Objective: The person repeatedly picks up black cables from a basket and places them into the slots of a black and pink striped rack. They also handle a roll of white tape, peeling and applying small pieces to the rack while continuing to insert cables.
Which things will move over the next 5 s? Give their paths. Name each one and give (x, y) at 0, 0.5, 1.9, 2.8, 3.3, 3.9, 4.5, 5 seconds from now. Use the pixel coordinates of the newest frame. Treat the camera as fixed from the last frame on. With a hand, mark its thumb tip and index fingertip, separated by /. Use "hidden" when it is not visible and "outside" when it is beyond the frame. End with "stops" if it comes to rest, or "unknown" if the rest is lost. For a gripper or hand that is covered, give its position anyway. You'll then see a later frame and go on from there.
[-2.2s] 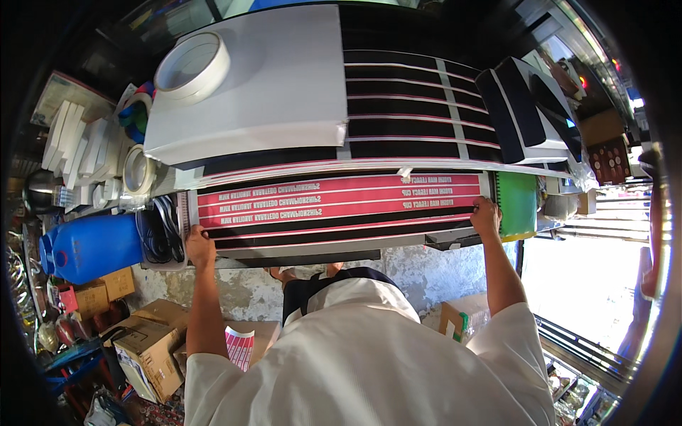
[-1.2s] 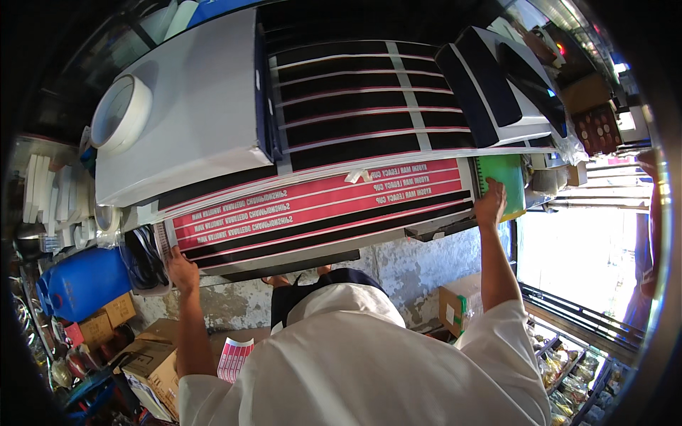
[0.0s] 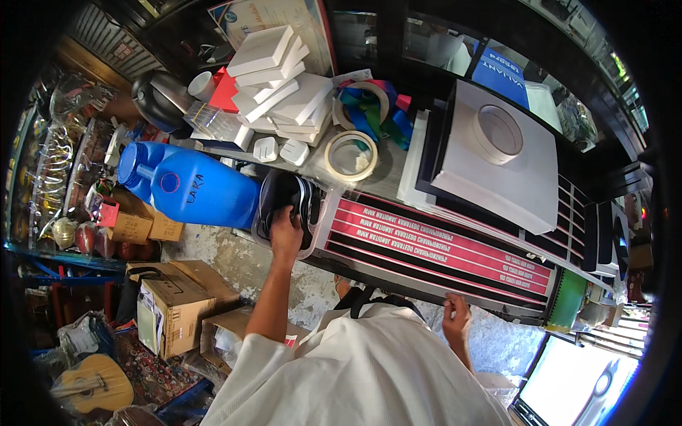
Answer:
black ribbon strip: hidden (303, 217) (280, 242) (424, 334) (407, 275) (451, 268) stops
left hand: (298, 217)/(292, 208) (296, 179)/(296, 167) (298, 287)/(302, 274) (273, 274)/(276, 256) (268, 248)/(267, 233) (330, 224)/(333, 220) (319, 231)/(325, 217) (316, 224)/(320, 217)
right hand: (449, 303)/(448, 297) (408, 312)/(408, 307) (307, 310)/(322, 273) (445, 353)/(450, 346) (540, 333)/(540, 329) (549, 300)/(550, 302) (540, 292)/(539, 290) (542, 292)/(543, 293)

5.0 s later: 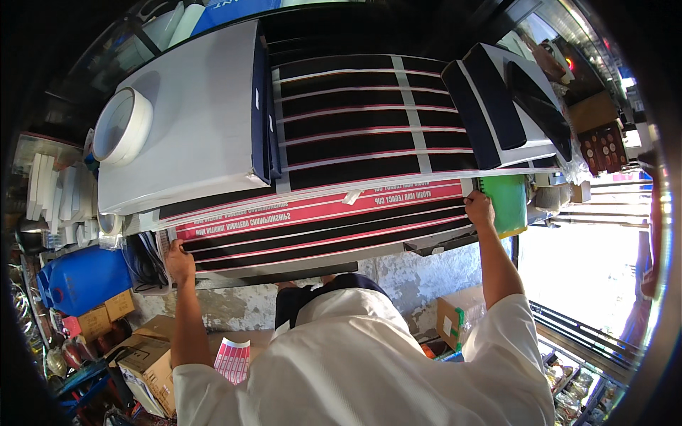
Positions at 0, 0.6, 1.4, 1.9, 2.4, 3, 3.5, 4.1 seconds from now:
black ribbon strip: (325, 224) (320, 230) (325, 222) (325, 220) (321, 219) (306, 227) stops
left hand: (180, 250)/(180, 241) (183, 249)/(183, 243) (198, 268)/(191, 270) (190, 246)/(187, 248) (187, 247)/(186, 249) (204, 267)/(201, 268) (163, 261)/(159, 263) (167, 263)/(164, 261)
right hand: (466, 200)/(469, 200) (467, 199)/(471, 198) (465, 246)/(465, 247) (466, 271)/(466, 272) (469, 284)/(469, 285) (428, 291)/(426, 292) (369, 291)/(369, 292) (346, 310)/(345, 308)

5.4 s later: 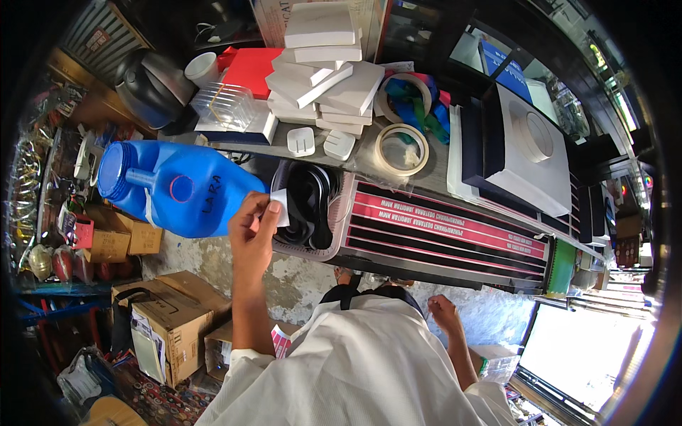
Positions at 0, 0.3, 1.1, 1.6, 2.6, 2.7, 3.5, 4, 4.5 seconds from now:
black ribbon strip: (293, 218) (297, 235) (331, 255) (408, 269) (425, 274) (428, 264) (456, 237) (453, 238) (449, 239)
left hand: (278, 206)/(279, 207) (319, 327)/(311, 311) (387, 302)/(376, 292) (324, 281)/(314, 263) (280, 236)/(272, 226) (275, 228)/(269, 220) (320, 206)/(326, 200) (325, 211)/(326, 199) (324, 210)/(325, 196)
right hand: (428, 303)/(429, 301) (399, 308)/(402, 280) (423, 276)/(411, 275) (486, 265)/(483, 270) (554, 291)/(553, 288) (555, 291)/(555, 290) (545, 258)/(545, 255) (542, 257)/(542, 255) (540, 262)/(540, 260)

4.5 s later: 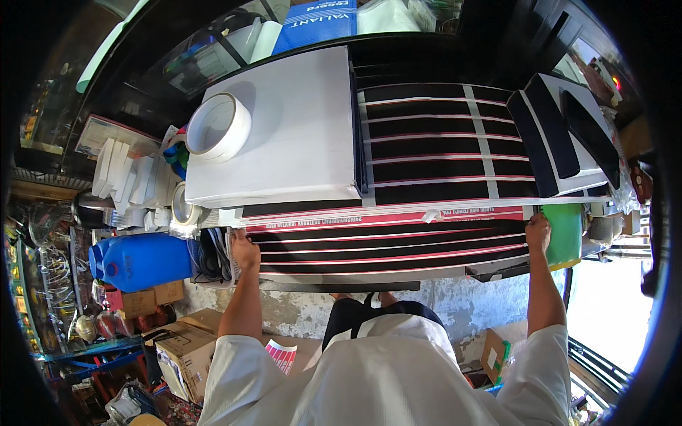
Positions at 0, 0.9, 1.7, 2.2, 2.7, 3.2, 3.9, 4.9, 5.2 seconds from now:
black ribbon strip: (387, 231) (402, 233) (401, 236) (385, 228) stops
black ribbon strip: hidden hidden hidden hidden hidden (220, 247) (208, 255) (121, 283) (151, 291)
left hand: (247, 241)/(243, 229) (242, 236)/(240, 232) (247, 243)/(246, 235) (301, 291)/(296, 284) (224, 274)/(216, 268) (231, 270)/(224, 260) (207, 267)/(202, 265) (122, 314)/(114, 301) (166, 361)/(154, 346)
right hand: (533, 222)/(532, 219) (531, 220)/(533, 217) (543, 223)/(547, 215) (487, 307)/(488, 300) (422, 282)/(421, 276) (363, 307)/(363, 302) (358, 317)/(359, 313) (293, 314)/(290, 299) (176, 354)/(165, 327)

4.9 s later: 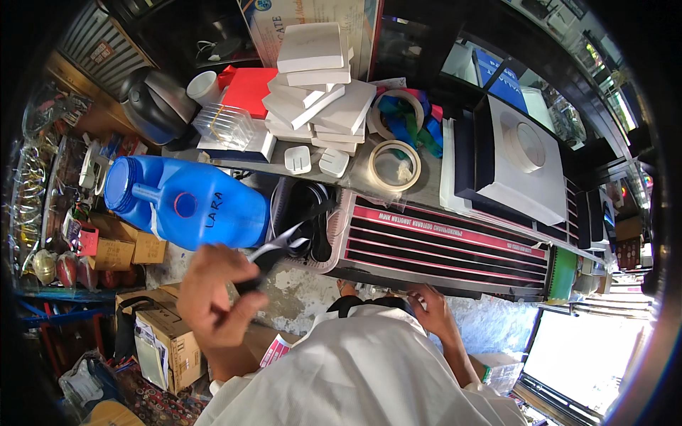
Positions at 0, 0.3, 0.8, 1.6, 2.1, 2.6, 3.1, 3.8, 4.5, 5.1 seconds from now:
black ribbon strip: (293, 234) (329, 257) (422, 354) (464, 275) (471, 249) (466, 239) (463, 244) (464, 245) (465, 231) (465, 231)
left hand: (264, 293)/(248, 265) (337, 366)/(356, 345) (308, 344)/(309, 313) (355, 247)/(354, 245) (347, 207)/(344, 206) (337, 206)/(332, 200) (329, 209)/(321, 200) (328, 204)/(317, 200) (360, 252)/(355, 244) (358, 279)/(351, 264)
right hand: (408, 303)/(408, 288) (357, 351)/(351, 314) (447, 361)/(448, 349) (535, 301)/(538, 304) (544, 280)/(547, 282) (541, 260)/(544, 257) (541, 256)/(542, 255) (540, 255)/(542, 254) (525, 291)/(524, 290) (420, 274)/(415, 267)

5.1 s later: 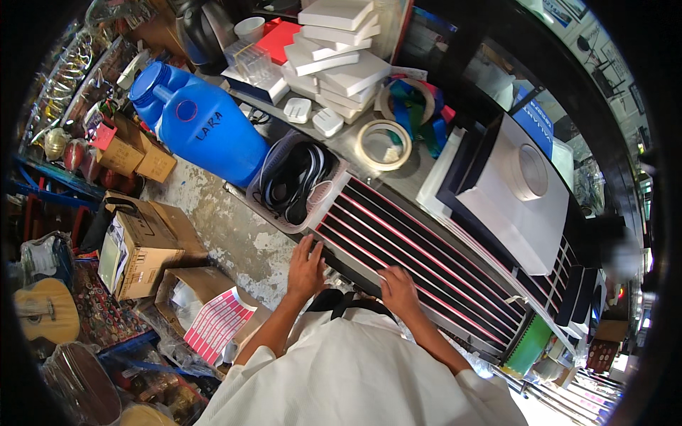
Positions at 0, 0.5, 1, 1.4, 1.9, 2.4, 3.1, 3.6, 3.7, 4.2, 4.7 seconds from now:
left hand: (321, 261)/(320, 243) (323, 255)/(322, 233) (320, 254)/(319, 232) (319, 256)/(319, 234) (321, 256)/(319, 229) (319, 256)/(321, 232) (318, 255)/(320, 230) (319, 254)/(320, 230) (318, 254)/(319, 230) (322, 256)/(323, 233) (323, 255)/(323, 236)
right hand: (383, 282)/(380, 273) (344, 255)/(344, 245) stops

